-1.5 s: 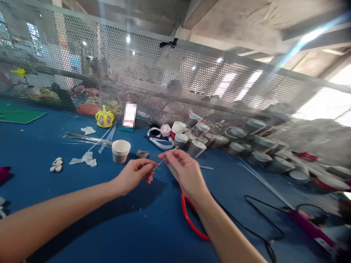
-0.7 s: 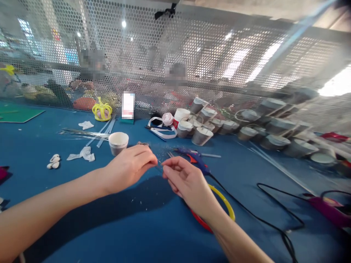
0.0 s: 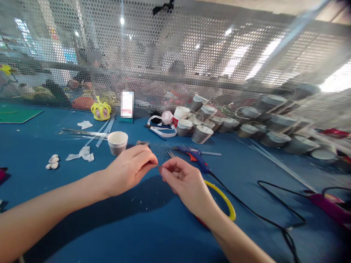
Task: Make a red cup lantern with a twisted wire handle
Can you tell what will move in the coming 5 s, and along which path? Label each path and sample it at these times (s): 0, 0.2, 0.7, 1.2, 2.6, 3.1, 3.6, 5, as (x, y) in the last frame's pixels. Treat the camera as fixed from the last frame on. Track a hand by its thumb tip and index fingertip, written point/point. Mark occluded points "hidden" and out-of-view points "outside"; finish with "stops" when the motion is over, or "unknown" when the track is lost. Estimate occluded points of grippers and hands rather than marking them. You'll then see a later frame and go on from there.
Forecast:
thin twisted silver wire: (159, 166) (158, 164) (159, 164) (157, 170) (160, 170) (161, 168) (158, 177) (163, 174)
left hand: (154, 163)/(156, 165) (153, 161)/(156, 162) (153, 161)/(153, 163) (153, 160)/(153, 165) (154, 169)/(154, 173) (154, 168)/(153, 170) (155, 169)/(153, 173) (161, 178)/(158, 182)
right hand: (159, 168)/(162, 172) (160, 168)/(163, 172) (163, 168)/(166, 172) (161, 174)/(162, 181) (164, 172)/(165, 178) (164, 171)/(166, 176) (162, 180)/(162, 187) (166, 174)/(165, 179)

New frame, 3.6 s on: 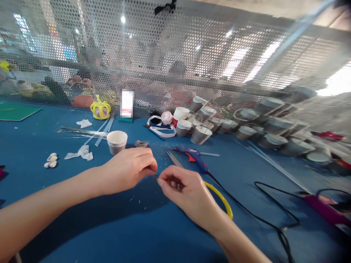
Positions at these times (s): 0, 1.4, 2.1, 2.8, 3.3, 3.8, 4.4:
left hand: (154, 169)/(152, 173) (160, 178)/(157, 182) (159, 178)/(156, 182) (158, 176)/(155, 178) (160, 180)/(157, 184) stops
right hand: (161, 180)/(161, 187) (165, 174)/(164, 179) (164, 176)/(164, 181) (161, 184)/(162, 191) (165, 178)/(163, 182) (165, 172)/(165, 174) (165, 171)/(164, 174)

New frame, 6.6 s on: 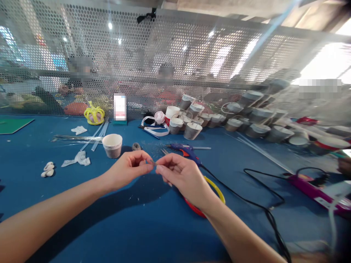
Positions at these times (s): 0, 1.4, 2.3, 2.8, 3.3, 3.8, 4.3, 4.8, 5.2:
thin twisted silver wire: (155, 164) (157, 186) (150, 209) (145, 196) (147, 202) (149, 205) (148, 201) (142, 192) (145, 197)
left hand: (155, 167)/(151, 168) (153, 161)/(151, 163) (159, 174)/(153, 178) (159, 176)/(152, 179) (159, 178)/(153, 181) (159, 180)/(153, 182) (158, 177)/(153, 180) (158, 176)/(154, 179) (158, 176)/(151, 181)
right hand: (156, 166)/(156, 165) (149, 169)/(153, 172) (155, 169)/(156, 171) (154, 168)/(156, 170) (152, 168)/(159, 173) (152, 163)/(158, 170) (153, 162)/(157, 170) (153, 164)/(159, 170) (149, 164)/(158, 172)

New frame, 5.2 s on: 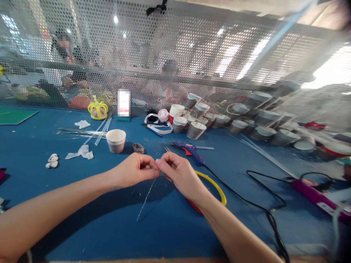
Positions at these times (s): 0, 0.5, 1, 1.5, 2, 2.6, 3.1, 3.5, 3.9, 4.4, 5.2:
left hand: (162, 173)/(154, 177) (162, 172)/(157, 175) (162, 172)/(158, 175) (158, 169)/(155, 174) (157, 166)/(155, 169) (161, 171)/(152, 174) (163, 170)/(156, 174) (162, 170)/(155, 174) (163, 171)/(156, 174) (161, 166)/(153, 168) (157, 167)/(150, 170)
right hand: (154, 161)/(162, 169) (156, 160)/(160, 166) (157, 160)/(156, 163) (156, 160)/(161, 166) (156, 159)/(162, 167) (154, 161)/(161, 167) (157, 160)/(161, 165) (154, 161)/(161, 165) (156, 159)/(160, 166) (156, 155)/(154, 158) (151, 157)/(152, 162)

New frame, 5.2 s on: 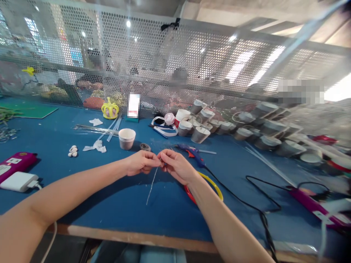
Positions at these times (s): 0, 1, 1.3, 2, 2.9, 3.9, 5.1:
thin twisted silver wire: (153, 181) (152, 179) (155, 181) (151, 167) (151, 170) (148, 167) (148, 167)
left hand: (164, 163)/(158, 165) (164, 160)/(157, 164) (165, 161)/(157, 166) (158, 153)/(153, 158) (156, 152)/(152, 156) stops
right hand: (160, 154)/(159, 159) (164, 150)/(159, 156) (158, 154)/(161, 160) (153, 145)/(157, 152) stops

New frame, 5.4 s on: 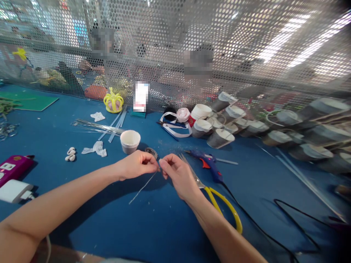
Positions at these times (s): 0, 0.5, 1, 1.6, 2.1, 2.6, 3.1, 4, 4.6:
thin twisted silver wire: (146, 184) (148, 183) (151, 188) (150, 188) (149, 185) (150, 186) (152, 189) (152, 186) (151, 185)

